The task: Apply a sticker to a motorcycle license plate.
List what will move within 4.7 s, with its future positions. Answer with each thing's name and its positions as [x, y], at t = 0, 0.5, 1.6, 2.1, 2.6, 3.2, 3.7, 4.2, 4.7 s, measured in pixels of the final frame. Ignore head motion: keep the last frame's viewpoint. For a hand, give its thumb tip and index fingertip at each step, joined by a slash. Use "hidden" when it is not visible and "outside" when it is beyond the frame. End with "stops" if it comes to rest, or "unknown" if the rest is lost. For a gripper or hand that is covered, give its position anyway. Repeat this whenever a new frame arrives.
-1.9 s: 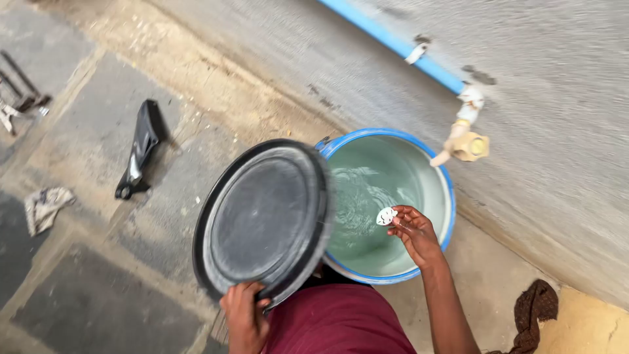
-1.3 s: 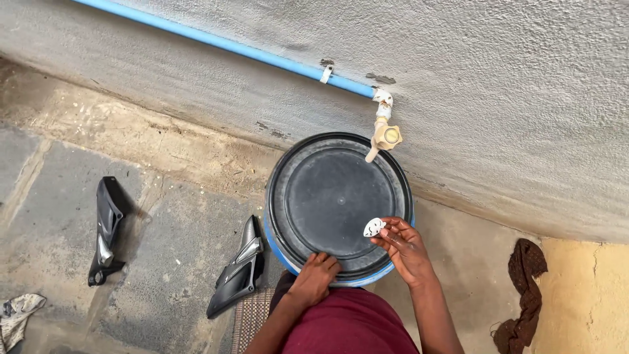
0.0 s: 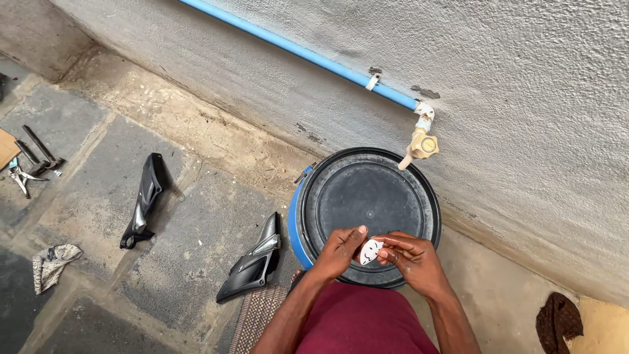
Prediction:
small white sticker with black markings: [371, 252] [373, 248] [357, 255] [338, 256] [330, 306] outside outside outside outside
left hand: [363, 228]/[368, 252] [364, 257]/[367, 251] [346, 257]/[347, 252] [319, 253]/[327, 256] [279, 349]/[277, 343] outside outside outside outside
right hand: [380, 251]/[373, 241] [381, 249]/[374, 236] [367, 255]/[357, 243] [347, 257]/[338, 244] outside outside outside/[243, 346] outside outside

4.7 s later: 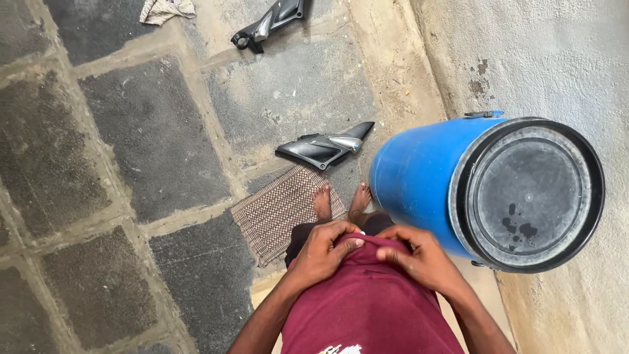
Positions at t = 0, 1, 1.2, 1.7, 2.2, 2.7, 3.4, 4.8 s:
left hand: [360, 241]/[358, 232] [356, 244]/[353, 228] [354, 244]/[350, 237] [355, 277]/[350, 265] [356, 268]/[353, 255] [352, 276]/[352, 259] [346, 250]/[347, 251] [352, 282]/[347, 262]
right hand: [375, 264]/[373, 245] [365, 240]/[366, 241] [366, 245]/[368, 246] [359, 273]/[363, 268] [360, 269]/[366, 266] [355, 281]/[367, 269] [357, 257]/[365, 266] [358, 282]/[359, 272]

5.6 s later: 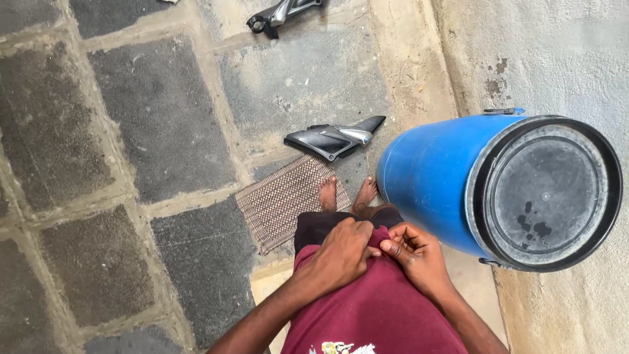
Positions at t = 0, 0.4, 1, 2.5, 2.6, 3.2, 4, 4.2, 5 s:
small white sticker with black markings: hidden hidden hidden [333, 230] [341, 232] [354, 233] [349, 223] [330, 204] [367, 225]
left hand: [378, 252]/[364, 238] [369, 255]/[370, 237] [363, 251]/[357, 243] [339, 245]/[335, 227] [345, 247]/[340, 228] [358, 248]/[349, 227] [342, 232]/[347, 222] [331, 219]/[327, 209] [362, 236]/[367, 227]
right hand: [384, 244]/[387, 242] [387, 247]/[390, 242] [388, 252]/[389, 248] [396, 242]/[396, 238] [392, 241]/[391, 235] [384, 238]/[382, 231] [366, 226]/[365, 218] [377, 239]/[371, 239] [376, 220]/[381, 218]

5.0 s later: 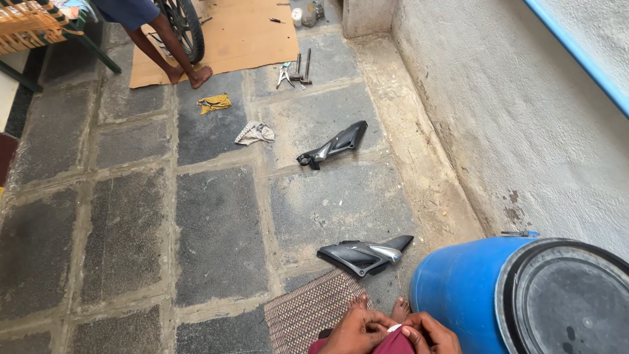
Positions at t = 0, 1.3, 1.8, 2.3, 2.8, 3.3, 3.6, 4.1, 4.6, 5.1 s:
small white sticker with black markings: [394, 328] hidden hidden hidden hidden outside outside outside outside outside
left hand: [389, 337]/[393, 329] outside outside outside outside outside outside outside outside outside
right hand: [403, 326]/[407, 324] outside outside outside outside outside outside outside outside outside

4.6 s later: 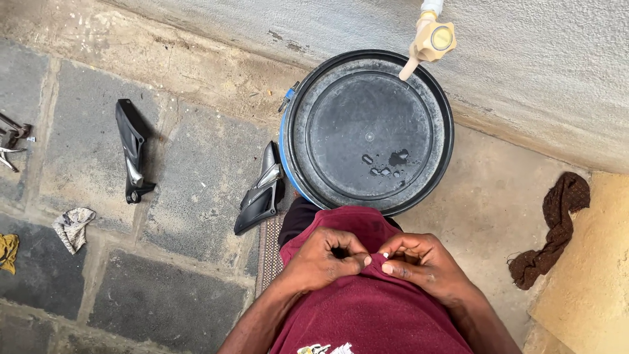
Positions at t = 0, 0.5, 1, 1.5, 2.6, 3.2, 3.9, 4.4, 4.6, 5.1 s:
left hand: [367, 262]/[364, 263] [378, 259]/[368, 258] [375, 262]/[369, 261] [377, 268]/[376, 261] [371, 265]/[369, 258] [367, 265]/[362, 260] [368, 259]/[368, 250] [366, 261]/[370, 255] [367, 259]/[368, 254] [371, 264]/[366, 260]
right hand: [385, 266]/[379, 257] [387, 266]/[389, 256] [388, 255]/[384, 255] [390, 253]/[384, 250] [386, 258]/[380, 245] [389, 261]/[386, 258] [387, 257]/[383, 252] [381, 253]/[381, 258] [383, 254]/[380, 256] [385, 261]/[380, 254]

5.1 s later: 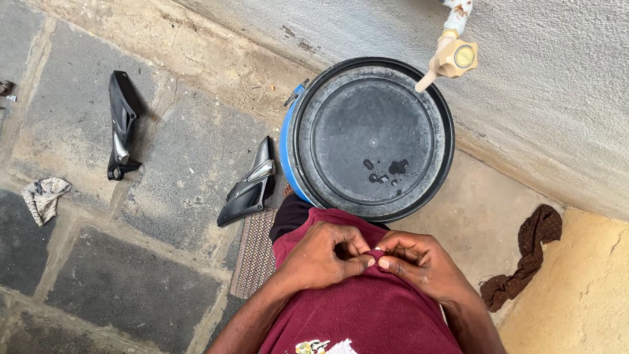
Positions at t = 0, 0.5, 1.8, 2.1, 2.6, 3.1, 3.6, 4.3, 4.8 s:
left hand: [369, 264]/[364, 260] [365, 260]/[366, 258] [364, 255]/[370, 252] [364, 252]/[366, 250] [365, 246]/[367, 244] [365, 241]/[372, 240] [364, 238]/[362, 234] [367, 247]/[368, 238] [370, 249]/[369, 244]
right hand: [380, 263]/[376, 256] [393, 259]/[390, 254] [387, 249]/[392, 247] [390, 249]/[394, 241] [385, 257]/[383, 239] [385, 248]/[382, 239] [383, 247]/[382, 243] [380, 246]/[375, 241] [379, 253]/[379, 247]

